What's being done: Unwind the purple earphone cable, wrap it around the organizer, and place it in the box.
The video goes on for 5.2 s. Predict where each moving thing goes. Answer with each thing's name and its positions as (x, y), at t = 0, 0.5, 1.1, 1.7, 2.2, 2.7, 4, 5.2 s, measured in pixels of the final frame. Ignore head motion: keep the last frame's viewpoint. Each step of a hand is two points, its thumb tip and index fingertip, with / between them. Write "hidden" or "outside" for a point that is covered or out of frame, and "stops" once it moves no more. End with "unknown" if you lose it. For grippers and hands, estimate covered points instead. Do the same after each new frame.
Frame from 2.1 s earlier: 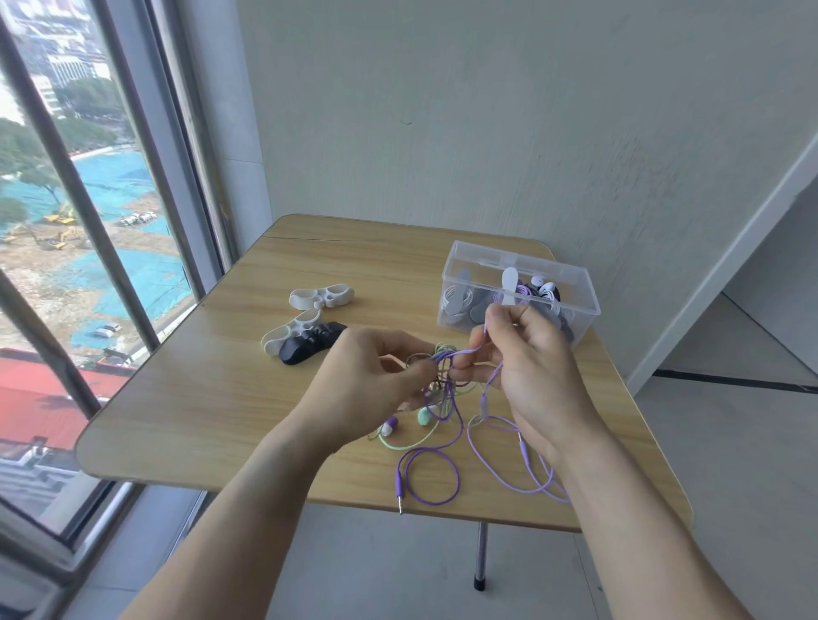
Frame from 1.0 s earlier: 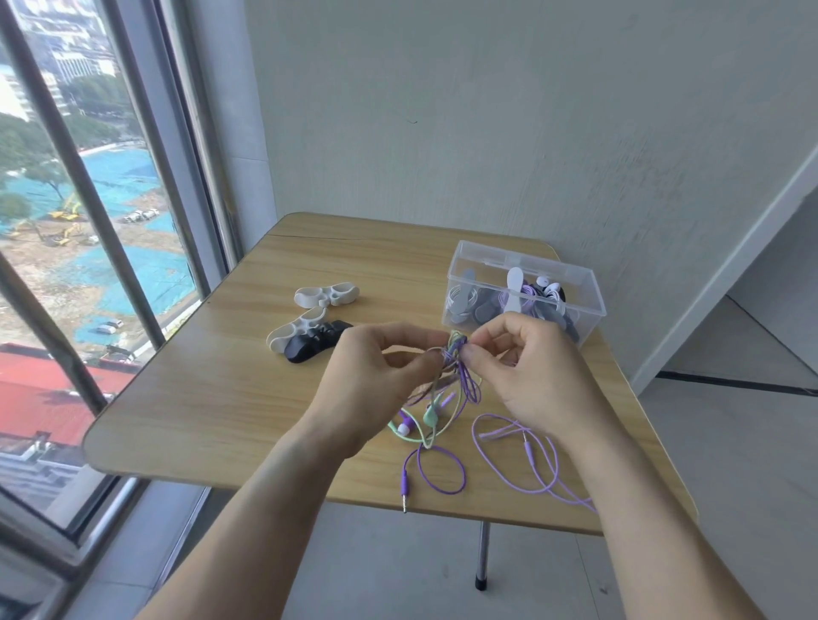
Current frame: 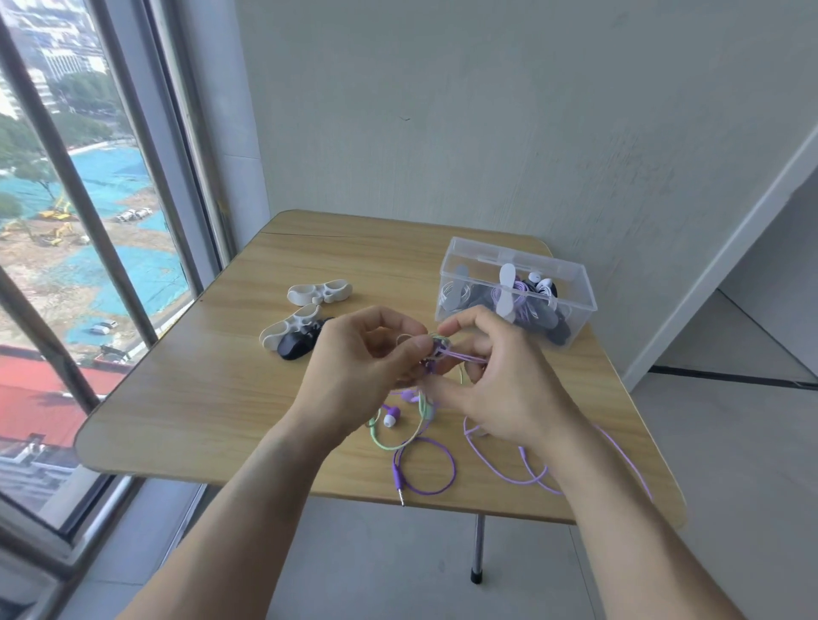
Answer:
light purple earphones: (498, 441) (500, 426) (500, 426) (503, 430) (509, 432) (503, 423) (496, 428) (498, 430)
tangled green and dark purple earphones: (415, 403) (425, 404) (417, 403) (420, 406) (431, 416) (429, 410) (429, 404) (415, 406)
left hand: (424, 343)/(420, 340) (404, 326)/(402, 359) (399, 305)/(395, 353) (403, 326)/(395, 350) (400, 353)/(407, 358) (418, 335)/(417, 346) (415, 353)/(425, 372) (417, 346)/(416, 355)
right hand: (419, 381)/(440, 339) (471, 341)/(447, 347) (441, 336)/(431, 363) (433, 380)/(446, 374) (450, 388)/(457, 379) (443, 348)/(451, 340) (455, 342)/(457, 336) (447, 358)/(446, 340)

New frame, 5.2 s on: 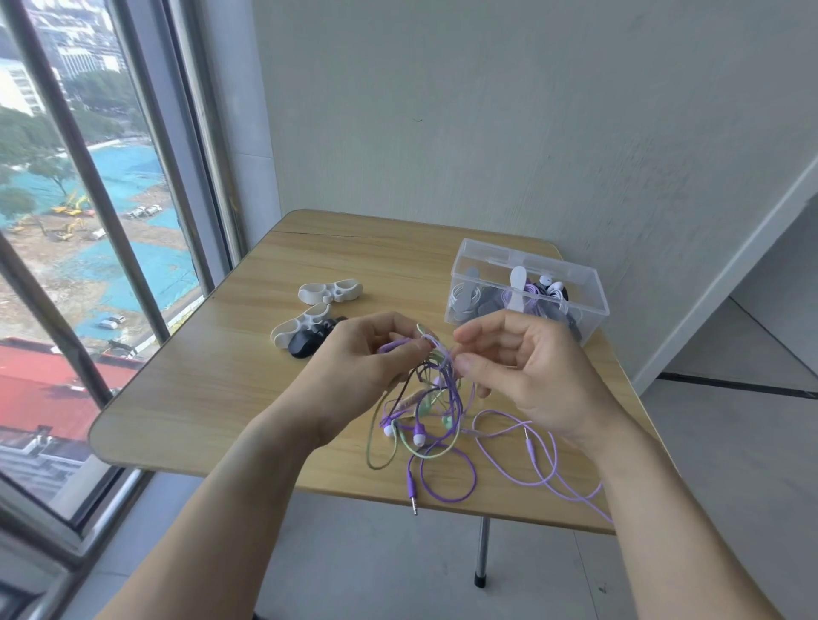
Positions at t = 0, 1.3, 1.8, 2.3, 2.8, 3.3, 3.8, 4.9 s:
light purple earphones: (509, 432) (501, 428) (496, 416) (489, 423) (497, 422) (486, 423) (516, 424) (522, 425)
tangled green and dark purple earphones: (426, 407) (428, 404) (420, 392) (420, 410) (418, 412) (416, 415) (416, 413) (410, 385)
left hand: (428, 347)/(428, 356) (432, 345)/(433, 335) (395, 331)/(402, 333) (421, 349)/(446, 338) (438, 345)/(426, 359) (442, 349)/(447, 352) (434, 358)/(436, 355) (383, 325)/(380, 333)
right hand: (458, 360)/(458, 341) (487, 333)/(492, 330) (498, 324)/(508, 313) (487, 334)/(495, 319) (488, 327)/(488, 322) (486, 328)/(487, 321) (492, 345)/(490, 333) (490, 360)/(488, 350)

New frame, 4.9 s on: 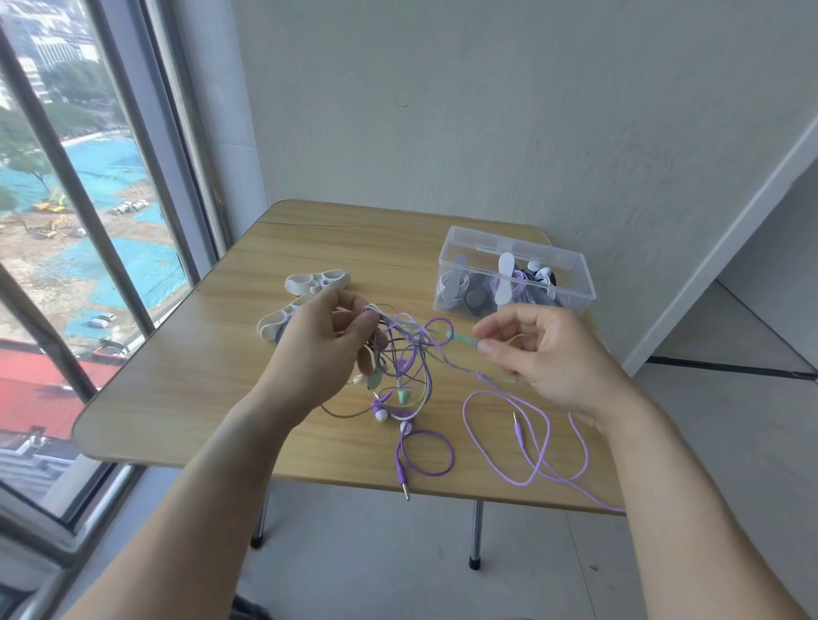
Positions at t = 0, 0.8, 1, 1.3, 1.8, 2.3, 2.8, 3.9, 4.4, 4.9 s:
light purple earphones: (509, 409) (495, 429) (494, 426) (503, 407) (521, 403) (516, 416) (509, 392) (508, 422) (491, 417) (496, 416)
tangled green and dark purple earphones: (399, 373) (380, 369) (381, 373) (401, 391) (382, 367) (412, 368) (411, 362) (428, 383) (415, 371) (423, 379)
left hand: (369, 313)/(366, 322) (328, 319)/(332, 314) (328, 317)/(321, 303) (424, 339)/(431, 329) (400, 322)/(397, 294) (457, 374)/(433, 321) (392, 315)/(405, 315) (442, 351)/(430, 331) (388, 326)/(392, 334) (426, 334)/(414, 325)
right hand: (477, 346)/(474, 336) (433, 397)/(435, 385) (433, 385)/(437, 391) (468, 294)/(465, 293) (526, 280)/(531, 286) (464, 310)/(452, 323) (508, 286)/(489, 304) (457, 325)/(456, 344) (436, 346)/(446, 359) (447, 335)/(469, 349)

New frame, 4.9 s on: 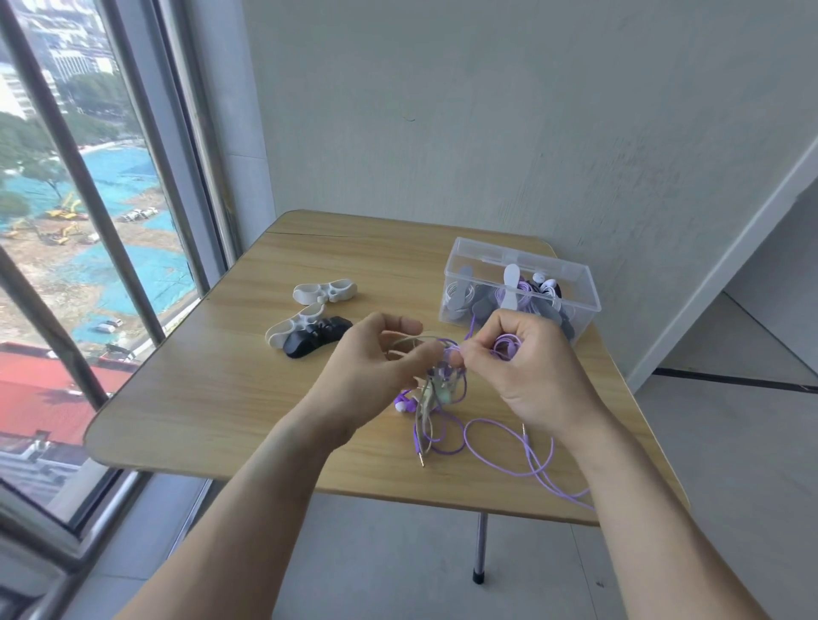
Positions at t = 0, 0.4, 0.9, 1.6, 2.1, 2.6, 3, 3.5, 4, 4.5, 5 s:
light purple earphones: (501, 428) (499, 425) (499, 425) (493, 425) (488, 434) (483, 439) (482, 439) (487, 440) (497, 427) (521, 435) (532, 449)
tangled green and dark purple earphones: (428, 390) (433, 390) (439, 384) (429, 389) (425, 405) (430, 407) (425, 401) (433, 398) (428, 385) (400, 374) (395, 370)
left hand: (432, 345)/(420, 336) (415, 360)/(424, 369) (440, 360)/(420, 353) (410, 360)/(432, 357) (421, 377)/(425, 382) (417, 374)/(409, 399) (412, 380)/(401, 378) (399, 384)/(419, 366) (408, 357)/(425, 354) (372, 324)/(387, 319) (384, 343)/(397, 323)
right hand: (453, 347)/(474, 361) (460, 377)/(485, 380) (471, 352)/(485, 357) (456, 364)/(472, 368) (448, 392)/(459, 396) (432, 364)/(448, 372) (425, 377)/(442, 386) (434, 381)/(454, 382) (443, 374)/(472, 369) (471, 338)/(492, 345) (480, 387)/(495, 328)

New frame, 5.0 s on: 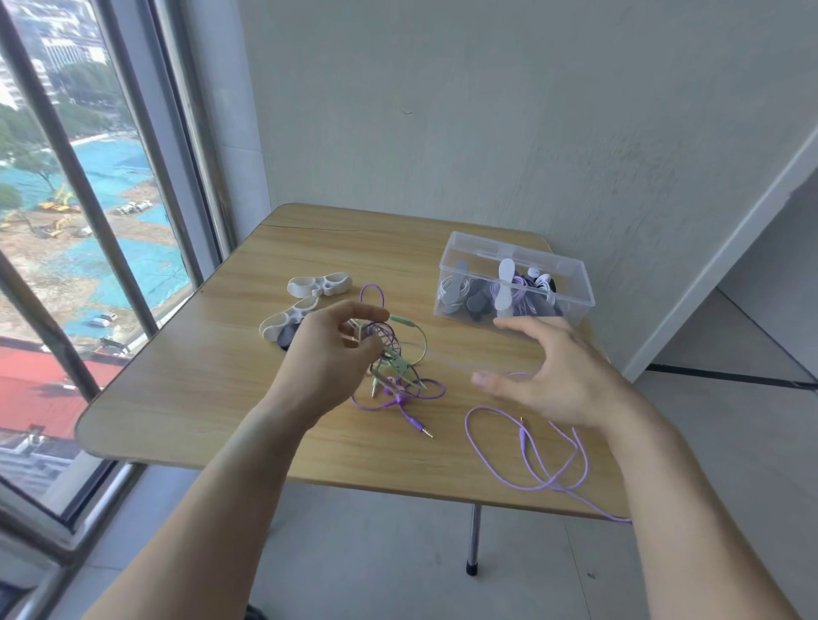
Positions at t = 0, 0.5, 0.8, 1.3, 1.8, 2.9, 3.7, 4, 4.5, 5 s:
light purple earphones: (524, 441) (504, 437) (503, 435) (513, 428) (530, 418) (508, 423) (497, 420) (489, 418) stops
tangled green and dark purple earphones: (390, 363) (407, 357) (403, 361) (434, 376) (412, 364) (403, 381) (408, 376) (409, 375) (405, 380) (410, 390)
left hand: (378, 336)/(391, 316) (391, 335)/(395, 309) (374, 303)/(376, 302) (425, 358)/(433, 348) (385, 326)/(398, 332) (412, 337)/(416, 329) (409, 335)/(415, 308) (414, 329)/(418, 321) (412, 329)/(414, 320) (420, 330)/(425, 350)
right hand: (474, 380)/(489, 322) (439, 347)/(434, 353) (448, 346)/(444, 356) (492, 300)/(484, 315) (521, 294)/(512, 309) (449, 367)/(450, 341) (441, 354)/(446, 338) (424, 356)/(437, 345) (426, 345)/(432, 336) (419, 358)/(463, 355)

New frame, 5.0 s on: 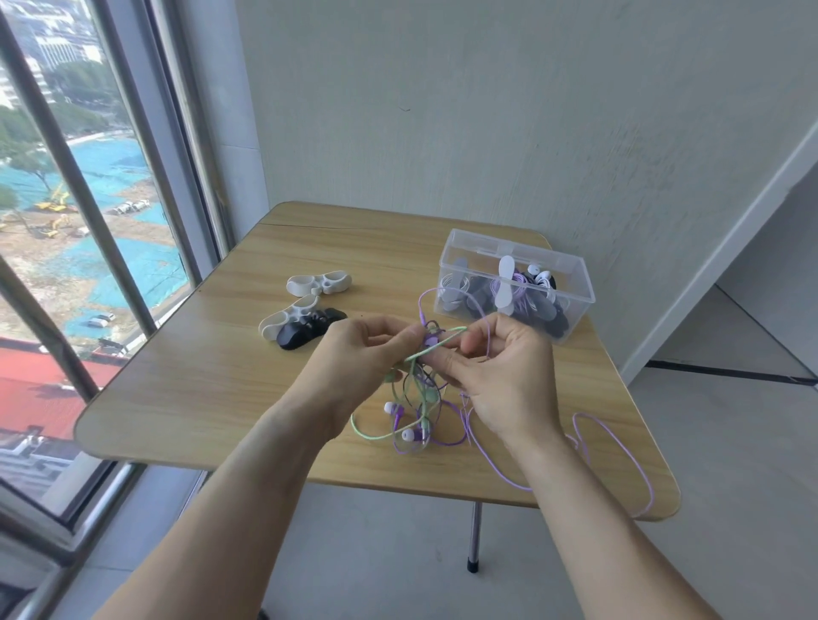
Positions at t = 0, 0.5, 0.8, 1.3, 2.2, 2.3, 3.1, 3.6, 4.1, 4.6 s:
light purple earphones: (486, 419) (497, 425) (492, 430) (491, 427) (538, 427) (543, 439) (542, 449) (606, 396) (579, 400) (544, 375)
tangled green and dark purple earphones: (412, 389) (408, 385) (413, 388) (418, 391) (369, 345) (383, 342) (430, 345) stops
left hand: (420, 328)/(426, 348) (419, 334)/(419, 330) (421, 342)/(435, 331) (426, 334)/(430, 337) (351, 300)/(357, 279) (365, 321)/(357, 291) (496, 395)/(486, 403) (420, 333)/(433, 339) (435, 313)/(441, 316) (471, 396)/(453, 416)
right hand: (419, 356)/(464, 353) (451, 361)/(460, 294) (423, 329)/(438, 323) (438, 337)/(417, 335) (532, 306)/(532, 293) (530, 310)/(536, 279) (512, 377)/(523, 385) (674, 298)/(662, 307) (594, 310)/(589, 305) (617, 319)/(613, 299)

